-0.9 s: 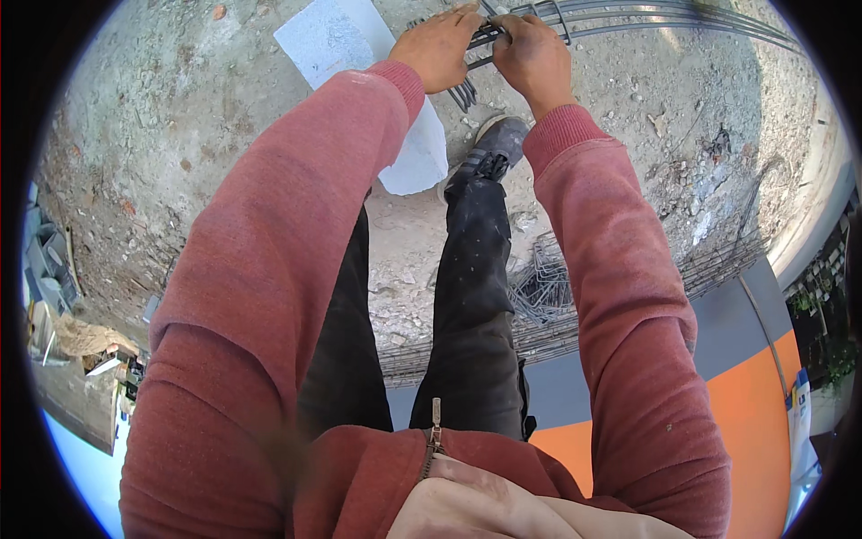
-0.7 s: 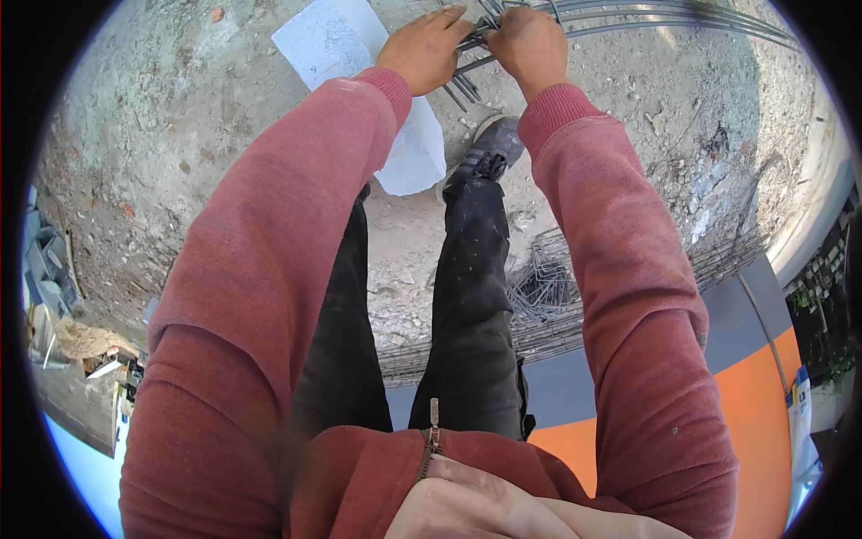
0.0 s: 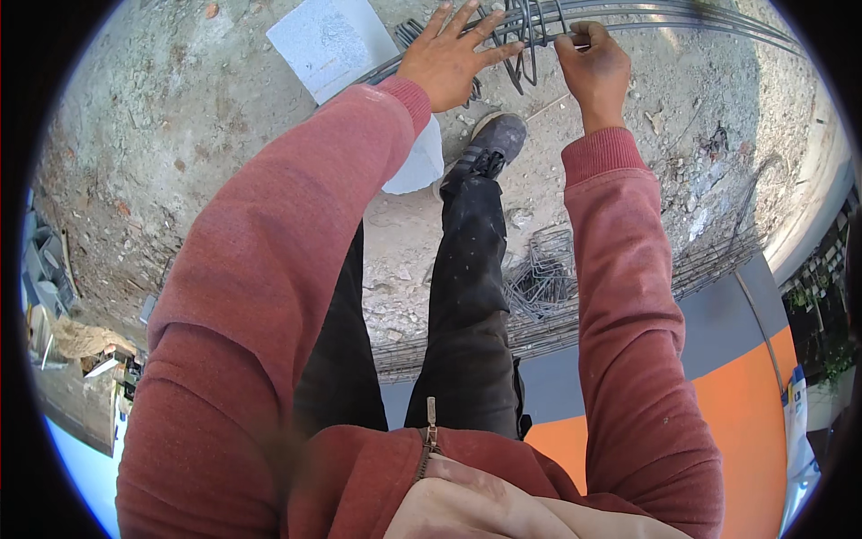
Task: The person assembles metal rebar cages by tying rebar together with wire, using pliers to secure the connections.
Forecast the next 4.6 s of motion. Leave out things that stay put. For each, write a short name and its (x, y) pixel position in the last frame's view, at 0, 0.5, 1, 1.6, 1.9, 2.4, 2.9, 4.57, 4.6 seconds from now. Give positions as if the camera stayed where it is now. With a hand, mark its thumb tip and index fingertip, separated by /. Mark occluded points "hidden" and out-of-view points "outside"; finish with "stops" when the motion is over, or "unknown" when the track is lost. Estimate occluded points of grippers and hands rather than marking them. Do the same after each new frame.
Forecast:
rectangular steel stirrup: (551, 20) (558, 20) (580, 34) (570, 42) (570, 42) (572, 28) (568, 23) (578, 26) (578, 26)
small bunch of steel stirrups: (521, 43) (535, 45) (544, 46) (534, 55) (524, 38) stops
long steel rebar rods: (485, 32) (485, 32) (485, 32) (505, 30) (475, 33) (477, 37) (459, 40) (462, 49) (463, 49)
left hand: (475, 76)/(518, 44) (495, 65)/(532, 35) (496, 65)/(526, 39) (525, 16)/(528, 17) outside (474, 8)/outside outside (356, 77)/(343, 44) (344, 107)/(331, 71)
right hand: (559, 39)/(570, 33) (544, 19)/(552, 15) (575, 60)/(582, 54) (550, 99)/(558, 89) (587, 49)/(598, 42) (589, 48)/(593, 45) (590, 40)/(597, 38) (463, 138)/(459, 137) (474, 158)/(470, 158)

